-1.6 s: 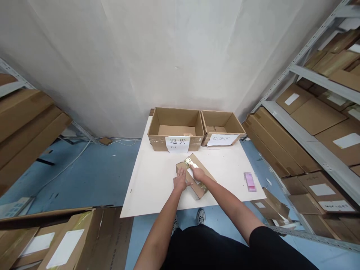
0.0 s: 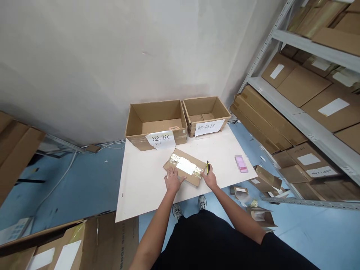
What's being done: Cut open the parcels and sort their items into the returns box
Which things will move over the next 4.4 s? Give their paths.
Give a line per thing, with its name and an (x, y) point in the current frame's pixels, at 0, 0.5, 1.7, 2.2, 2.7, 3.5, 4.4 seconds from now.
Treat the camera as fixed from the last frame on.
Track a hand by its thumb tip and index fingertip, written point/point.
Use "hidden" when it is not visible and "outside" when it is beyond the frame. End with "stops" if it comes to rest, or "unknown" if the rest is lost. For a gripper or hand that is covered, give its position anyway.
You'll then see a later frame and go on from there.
yellow and black utility knife: (208, 169) (207, 166) (209, 170) (201, 167) (208, 148) (202, 146) (214, 168)
right hand: (203, 172)/(209, 163) (204, 161)/(205, 163) (203, 167)/(207, 170) (196, 170)/(201, 169) (201, 152)/(207, 152) (200, 150)/(203, 147) (210, 161)/(212, 167)

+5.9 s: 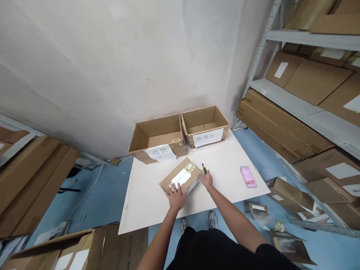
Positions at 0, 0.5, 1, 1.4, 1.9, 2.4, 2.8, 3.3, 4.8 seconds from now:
small taped cardboard parcel: (181, 179) (185, 182) (164, 186) (161, 183) (157, 190) (162, 188) (161, 188) (161, 188) hidden
yellow and black utility knife: (204, 171) (204, 183) (181, 182) (170, 185) (161, 182) (157, 180) (160, 184) (173, 201) (197, 182)
left hand: (185, 191)/(178, 183) (183, 192)/(182, 183) (152, 197)/(151, 190) (159, 195)/(156, 189) (156, 198)/(154, 182) stops
right hand: (198, 174)/(203, 173) (200, 175)/(201, 178) (177, 176)/(179, 179) (165, 180)/(168, 180) (159, 186)/(161, 182) (156, 184)/(155, 176) (157, 192)/(160, 181) (174, 210)/(172, 199) (193, 176)/(196, 180)

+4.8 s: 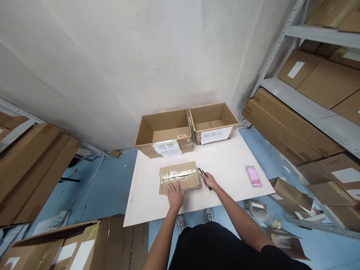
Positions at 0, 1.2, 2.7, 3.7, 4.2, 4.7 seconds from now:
small taped cardboard parcel: hidden (181, 175) (190, 176) (190, 175) (183, 173) (178, 177)
yellow and black utility knife: (205, 179) (200, 158) (213, 181) (224, 185) (225, 178) (225, 178)
right hand: (201, 173)/(204, 177) (195, 161)/(200, 160) (211, 174)/(213, 179) (223, 178)/(223, 181) (214, 177)/(217, 172) (184, 173)/(192, 165)

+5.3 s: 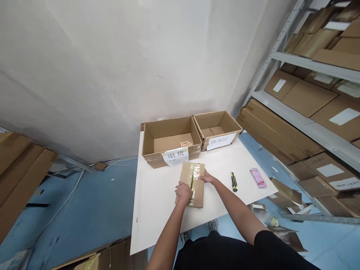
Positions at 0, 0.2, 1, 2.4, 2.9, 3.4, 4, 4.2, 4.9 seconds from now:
small taped cardboard parcel: (192, 184) (195, 186) (193, 187) (183, 197) (187, 197) (186, 194) (185, 193) (179, 191) (152, 203)
translucent white wrapping sheet: hidden (191, 185) (191, 185) (183, 195) (184, 196) (185, 194) (188, 191) (189, 180) (195, 195)
flat pink packet: hidden hidden hidden hidden hidden hidden hidden (190, 175) (195, 181)
left hand: (191, 190)/(181, 182) (185, 188)/(184, 190) (174, 192)/(175, 186) (180, 223)/(180, 225) (182, 223)/(183, 223) (182, 223)/(183, 224) (182, 220)/(184, 219) (175, 218)/(177, 218) (150, 224)/(152, 217)
right hand: (197, 178)/(199, 169) (199, 178)/(199, 170) (210, 181)/(207, 171) (184, 203)/(177, 190) (188, 201)/(182, 189) (184, 201)/(179, 191) (188, 194)/(183, 189) (192, 192)/(186, 184) (202, 207)/(197, 191)

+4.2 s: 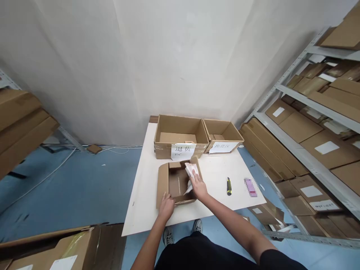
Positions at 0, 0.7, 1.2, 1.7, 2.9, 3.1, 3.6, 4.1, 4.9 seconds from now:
small taped cardboard parcel: (179, 183) (155, 187) (151, 187) stops
translucent white wrapping sheet: (192, 174) (192, 191) (195, 186) hidden (195, 188) stops
flat pink packet: (193, 170) (194, 178) (194, 178) (194, 179) (195, 179) (198, 174) (202, 159) (203, 157) (202, 153)
left hand: (175, 205)/(176, 206) (154, 204)/(156, 198) (192, 198)/(195, 198) (197, 183)/(195, 180) (195, 181)/(195, 180) (200, 174)/(197, 171) (209, 161)/(204, 155) (222, 161)/(217, 154) (225, 157)/(217, 151)
right hand: (194, 184)/(189, 176) (198, 202)/(195, 188) (191, 192)/(189, 189) unknown

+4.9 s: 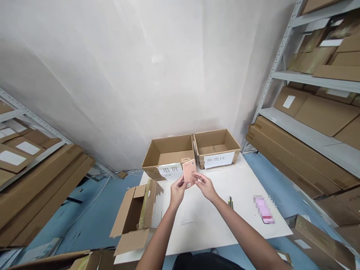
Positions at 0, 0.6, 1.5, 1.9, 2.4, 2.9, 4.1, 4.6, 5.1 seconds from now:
small taped cardboard parcel: (138, 214) (138, 214) (138, 214) (138, 214) (140, 215) (146, 221) outside outside outside
translucent white wrapping sheet: (194, 210) (194, 210) (201, 218) (204, 215) (163, 195) hidden outside outside hidden
flat pink packet: (190, 173) (186, 153) (186, 157) (186, 157) (186, 157) (186, 157) hidden hidden hidden
left hand: (189, 182)/(187, 174) (174, 153)/(173, 149) unknown
right hand: (195, 182)/(194, 174) (186, 151)/(188, 149) (220, 217)/(222, 208) (201, 211)/(200, 213) (155, 200)/(160, 198) unknown

